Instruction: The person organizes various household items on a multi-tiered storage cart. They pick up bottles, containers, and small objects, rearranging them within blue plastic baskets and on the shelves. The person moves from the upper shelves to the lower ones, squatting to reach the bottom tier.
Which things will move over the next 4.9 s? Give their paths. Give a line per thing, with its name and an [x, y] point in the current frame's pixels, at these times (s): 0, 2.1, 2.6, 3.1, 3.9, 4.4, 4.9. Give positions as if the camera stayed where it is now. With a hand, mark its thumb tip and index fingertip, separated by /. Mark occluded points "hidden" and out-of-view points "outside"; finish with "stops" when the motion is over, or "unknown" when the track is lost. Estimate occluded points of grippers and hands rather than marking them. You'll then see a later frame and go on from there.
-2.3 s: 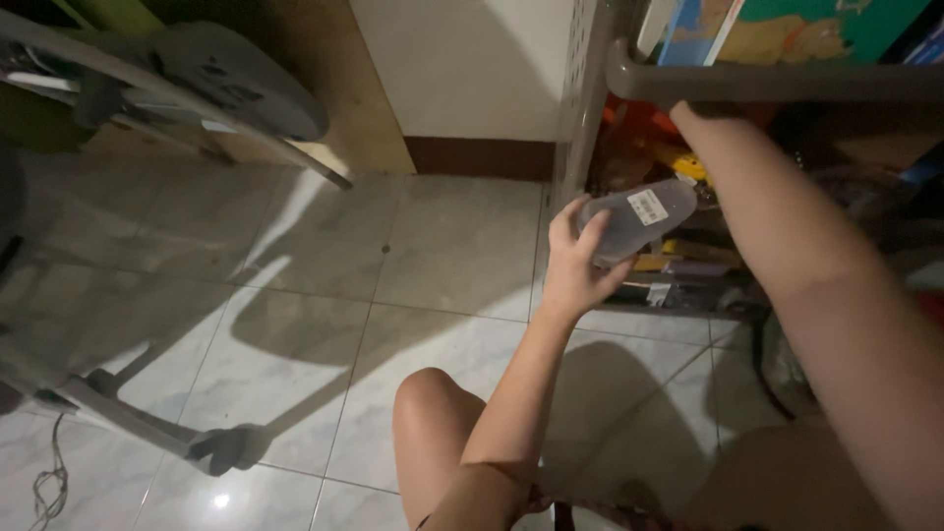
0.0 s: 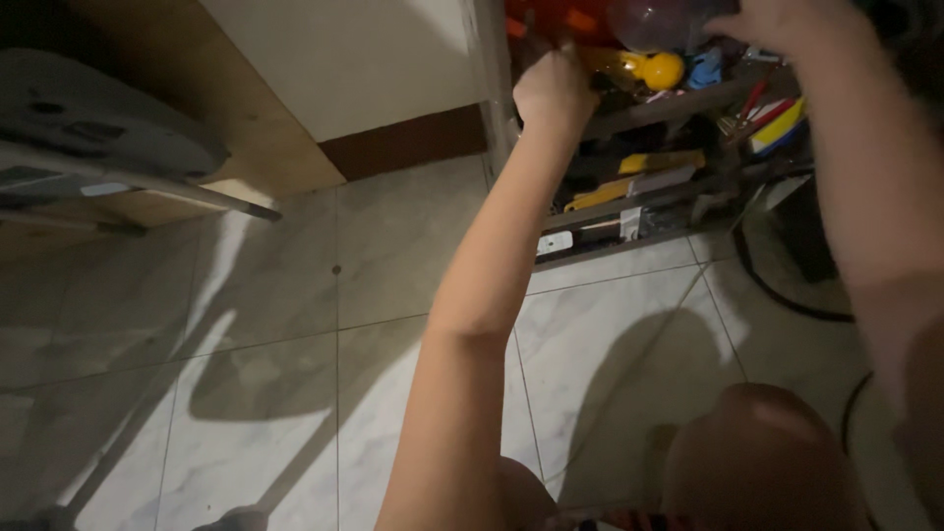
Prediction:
clear plastic container with barcode label: [664, 21] [677, 65] hidden hidden hidden hidden hidden
yellow plastic toy with round end: [637, 66] [511, 82] [511, 82] [511, 82] [511, 82] [511, 82] hidden
hammer with yellow and black handle: [656, 162] [656, 162] [656, 162] [656, 162] [656, 162] [656, 162] [618, 218]
left hand: [590, 99]/[563, 56] [697, 194]/[688, 130] [687, 61]/[704, 42] [655, 75]/[656, 69] unknown

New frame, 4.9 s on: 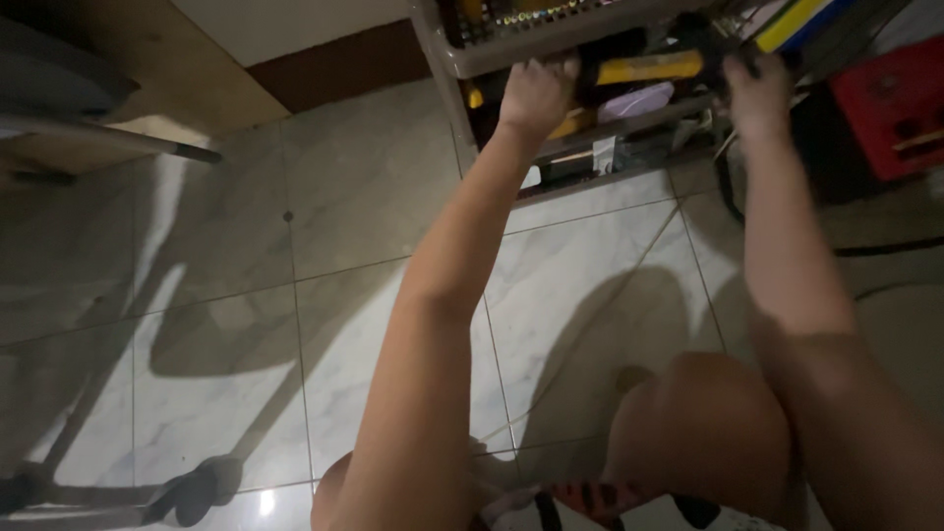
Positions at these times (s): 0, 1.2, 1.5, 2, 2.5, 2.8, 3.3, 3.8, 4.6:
hammer with yellow and black handle: [627, 69] [632, 259] [612, 237] hidden hidden hidden hidden hidden hidden
flat lavender case: [636, 103] [636, 103] [636, 103] [636, 103] [636, 103] [636, 103] [636, 103] [636, 103] [716, 79]
left hand: [557, 87]/[557, 77] [593, 248]/[590, 222] [577, 238]/[569, 206] [544, 158]/[529, 132] [516, 151]/[514, 131] [519, 185]/[508, 163] [519, 197]/[516, 178] [543, 216]/[543, 213] [552, 121]/[551, 125]
right hand: [730, 61]/[737, 60] [735, 205]/[735, 208] [710, 200]/[707, 203] [718, 116]/[712, 116] [690, 70]/[678, 54] [676, 61]/[667, 50] [667, 66]/[663, 60] [662, 143]/[673, 137] [744, 82]/[749, 66]

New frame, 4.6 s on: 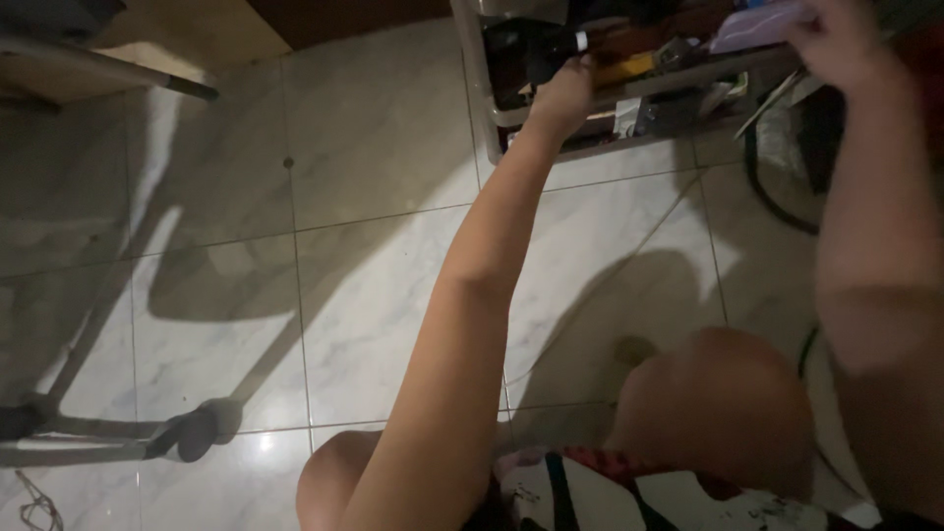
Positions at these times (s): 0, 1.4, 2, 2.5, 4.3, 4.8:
flat lavender case: [760, 27] hidden [580, 147] [571, 145] [578, 104] [578, 104]
left hand: [587, 63]/[585, 68] [523, 99]/[546, 65] [509, 124]/[535, 87] [516, 116]/[536, 75] [520, 78]/[505, 56] [549, 42]/[535, 36]
right hand: [788, 31]/[795, 14] [787, 59]/[799, 52] [604, 146]/[603, 130] [595, 146]/[603, 127] unknown

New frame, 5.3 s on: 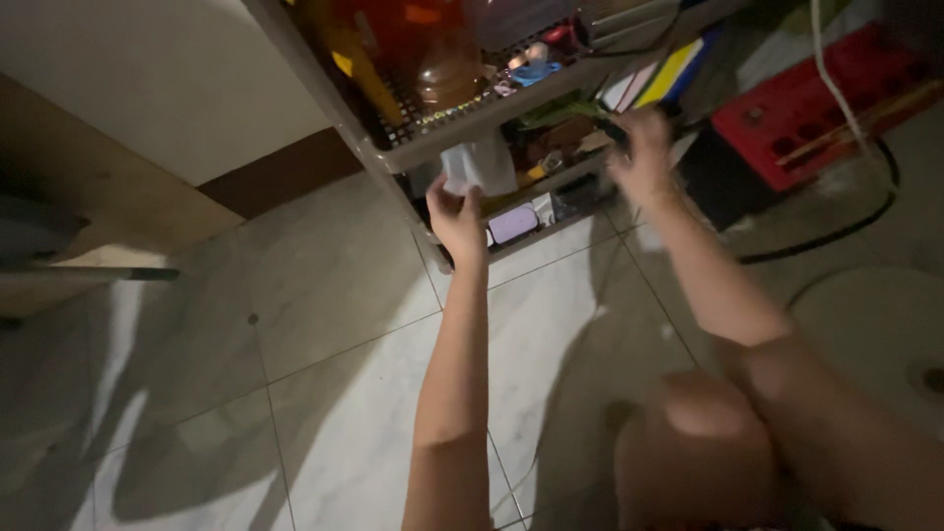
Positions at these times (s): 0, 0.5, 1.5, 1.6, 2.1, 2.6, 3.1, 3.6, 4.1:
left hand: [473, 188]/[449, 179] [444, 185]/[442, 191] [481, 189]/[446, 155] [494, 196]/[457, 155] [591, 109]/[580, 28] [565, 115]/[560, 51] outside outside outside
right hand: [614, 149]/[618, 121] [615, 86]/[633, 82] [566, 124]/[581, 112] [606, 88]/[618, 91] outside outside outside outside outside

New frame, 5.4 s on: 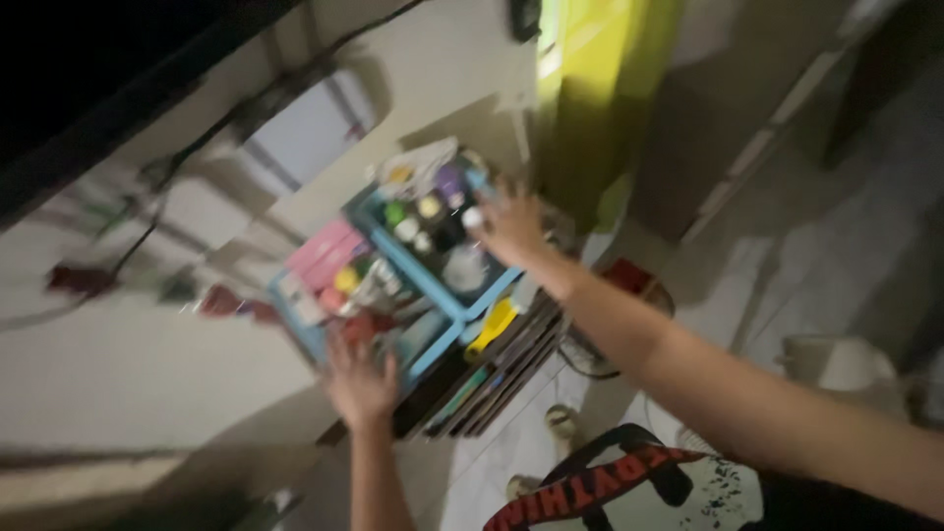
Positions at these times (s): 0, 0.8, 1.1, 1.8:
left hand: [390, 351]/[357, 324] [516, 282]/[496, 249] [516, 265]/[497, 239] [722, 311]/[700, 273]
right hand: [472, 226]/[481, 187] [523, 236]/[533, 209] [526, 252]/[538, 217] [725, 282]/[749, 225]

